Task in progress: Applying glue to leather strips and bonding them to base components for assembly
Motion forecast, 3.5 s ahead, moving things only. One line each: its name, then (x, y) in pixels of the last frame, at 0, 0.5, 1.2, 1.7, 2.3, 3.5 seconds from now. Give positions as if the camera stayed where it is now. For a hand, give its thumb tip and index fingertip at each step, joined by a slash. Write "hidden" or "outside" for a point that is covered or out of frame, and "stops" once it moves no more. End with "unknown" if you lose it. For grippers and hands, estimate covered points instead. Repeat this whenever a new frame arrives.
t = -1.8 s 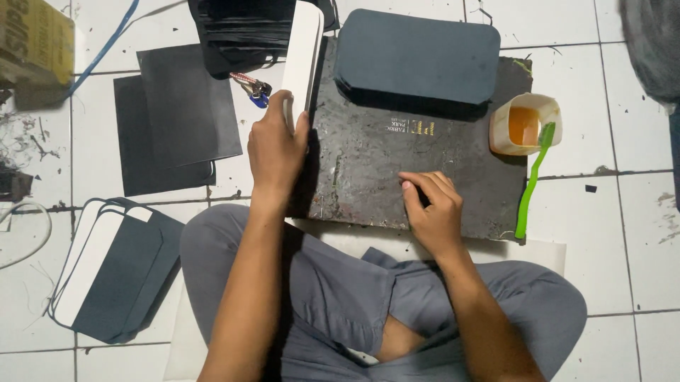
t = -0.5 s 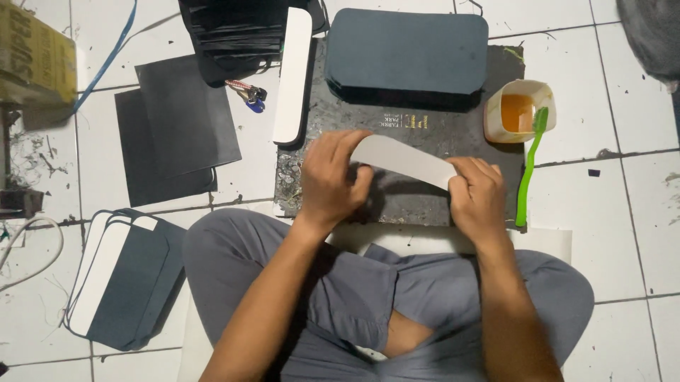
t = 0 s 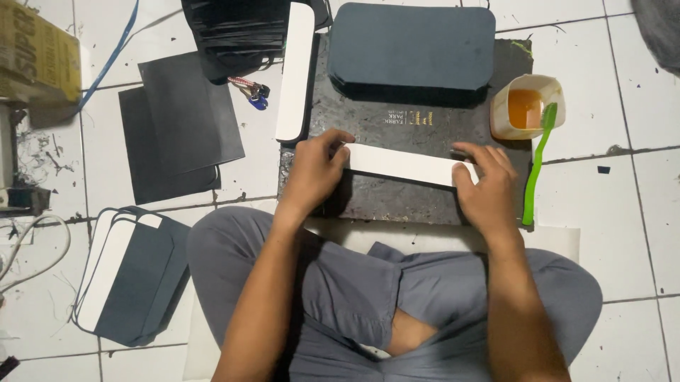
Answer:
green toothbrush: (537, 162) (537, 162) (537, 162) (537, 162) (566, 144) (596, 133)
left hand: (344, 153)/(354, 143) (344, 162)/(349, 139) (345, 171)/(342, 144) (352, 175)/(344, 141) (363, 150)/(367, 135) (371, 165)/(374, 138)
right hand: (458, 168)/(451, 148) (469, 162)/(468, 140) (474, 164)/(467, 149) (481, 158)/(476, 148) (556, 169)/(564, 157) (629, 146)/(635, 135)

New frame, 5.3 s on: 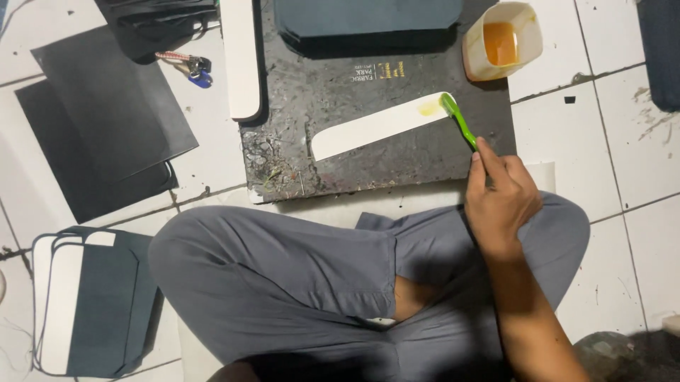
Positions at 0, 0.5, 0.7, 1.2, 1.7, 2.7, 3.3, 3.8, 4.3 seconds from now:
green toothbrush: (467, 135) (465, 142) (465, 140) (412, 158) (376, 169) (357, 171) (369, 181) (372, 168) (473, 142)
right hand: (481, 156)/(478, 141) (480, 161)/(477, 147) (479, 162)/(477, 148) (429, 180)/(426, 165) (393, 192)/(389, 179) (378, 193)/(368, 179) (389, 197)/(380, 186) (392, 188)/(385, 173) (475, 167)/(474, 151)

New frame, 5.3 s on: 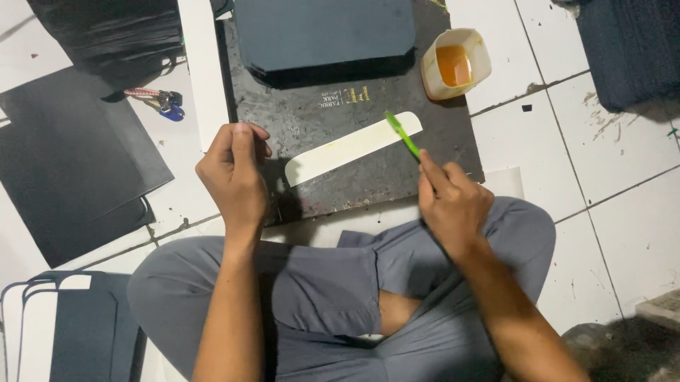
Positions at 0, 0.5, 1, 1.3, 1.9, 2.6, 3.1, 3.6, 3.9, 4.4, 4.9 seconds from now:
green toothbrush: (414, 150) (442, 147) (384, 182) (345, 204) (490, 91) (481, 98) (486, 93) (503, 63) (495, 66) (511, 90) (547, 91)
left hand: (242, 123)/(269, 140) (240, 121)/(268, 139) (235, 123)/(265, 140) (234, 124)/(264, 142) (259, 148)/(271, 151) (269, 158)/(273, 149) (274, 158)/(275, 149) (275, 156)/(274, 145) (273, 153)/(274, 143) (274, 149)/(275, 138) (264, 145)/(266, 135)
right hand: (427, 168)/(419, 157) (455, 164)/(447, 154) (398, 203)/(390, 189) (361, 222)/(350, 210) (491, 112)/(496, 95) (481, 125)/(487, 114) (487, 121)/(491, 108) (519, 70)/(521, 63) (516, 67)/(519, 59) (538, 99)/(542, 92) (568, 108)/(566, 97)

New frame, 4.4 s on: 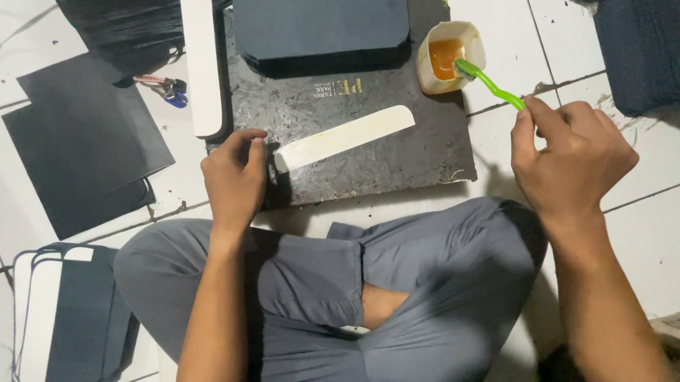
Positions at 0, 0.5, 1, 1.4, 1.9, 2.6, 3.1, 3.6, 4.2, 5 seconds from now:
green toothbrush: (505, 94) (540, 96) (355, 175) (353, 172) (325, 178) (322, 192) (337, 191) (380, 161) (339, 185) (348, 186)
left hand: (259, 144)/(262, 134) (248, 140)/(253, 131) (235, 135)/(248, 128) (229, 131)/(241, 125) (227, 130)/(239, 123) (227, 129)/(239, 122) (230, 129)/(242, 122) stops
right hand: (533, 105)/(536, 97) (560, 115)/(559, 103) (374, 187)/(367, 175) (370, 185)/(362, 175) (342, 188)/(336, 181) (345, 199)/(336, 194) (355, 203)/(349, 196) (390, 179)/(389, 168) (356, 195)/(350, 186) (369, 196)/(359, 189)

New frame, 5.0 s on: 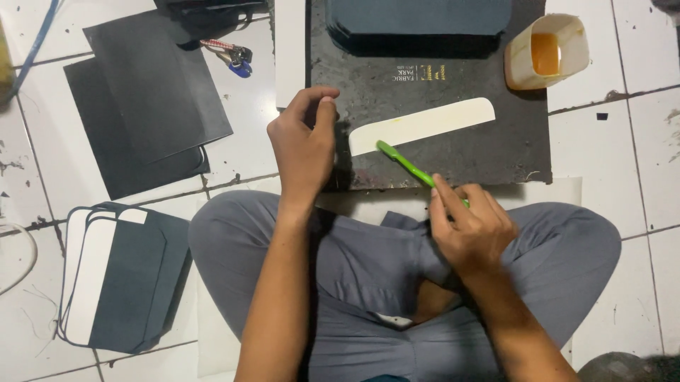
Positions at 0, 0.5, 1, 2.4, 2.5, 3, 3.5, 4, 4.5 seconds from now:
white rounded strip: (422, 124) (422, 124) (422, 124) (424, 120) (423, 121) (422, 119) (420, 120) (422, 123) (421, 96)
green toothbrush: (421, 174) (584, 97) (566, 111) (563, 103) stops
left hand: (326, 103)/(339, 96) (342, 120)/(345, 111) (344, 124)/(350, 116) (341, 137)/(347, 135) (339, 137)/(346, 134) (333, 132)/(340, 131) (331, 132)/(339, 131) (341, 131)/(348, 133) (344, 127)/(338, 110)
right hand: (441, 187)/(434, 178) (573, 131)/(581, 113) (538, 143)/(559, 127) (497, 134)/(513, 103) (498, 134)/(514, 104) (489, 138)/(513, 104) (488, 140)/(510, 107) (487, 140)/(510, 108) (489, 138)/(517, 105)

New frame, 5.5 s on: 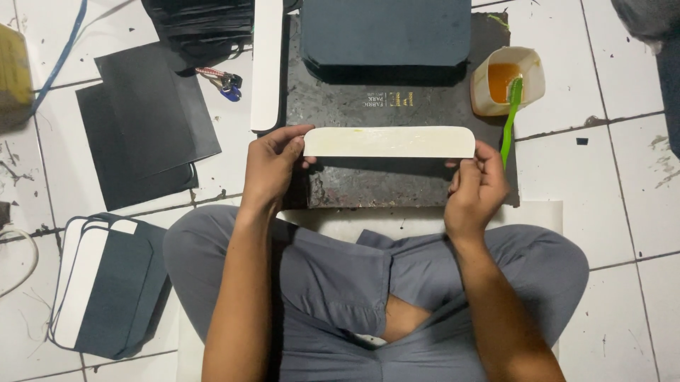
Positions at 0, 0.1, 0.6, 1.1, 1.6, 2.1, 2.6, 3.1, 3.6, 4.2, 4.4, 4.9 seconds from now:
white rounded strip: (389, 142) (389, 142) (390, 140) (352, 66) (298, 38) (283, 38) (292, 41) (298, 45) (300, 46) (307, 47) (320, 49) (404, 69)
dark blue-grey rounded panel: (386, 23) (386, 23) (386, 23) (386, 23) (385, 32) (384, 53) (391, 144) (383, 142) (383, 148) stops
left hand: (300, 140)/(309, 128) (298, 140)/(308, 128) (299, 140)/(307, 128) (255, 124)/(255, 110) (234, 121)/(230, 104) (225, 122)/(220, 105) (231, 123)/(226, 106) (233, 124)/(230, 107) (235, 123)/(232, 107) (238, 125)/(234, 110) (250, 128)/(246, 112) (331, 153)/(328, 137)
right hand: (469, 159)/(466, 144) (471, 162)/(465, 145) (476, 157)/(467, 146) (423, 127)/(422, 122) (400, 74)/(389, 58) (398, 109)/(395, 102) (397, 181)/(392, 175) (393, 178)/(384, 173) (392, 185)/(386, 179) (386, 188)/(384, 183) (389, 187)/(385, 181) (378, 176)/(387, 151)

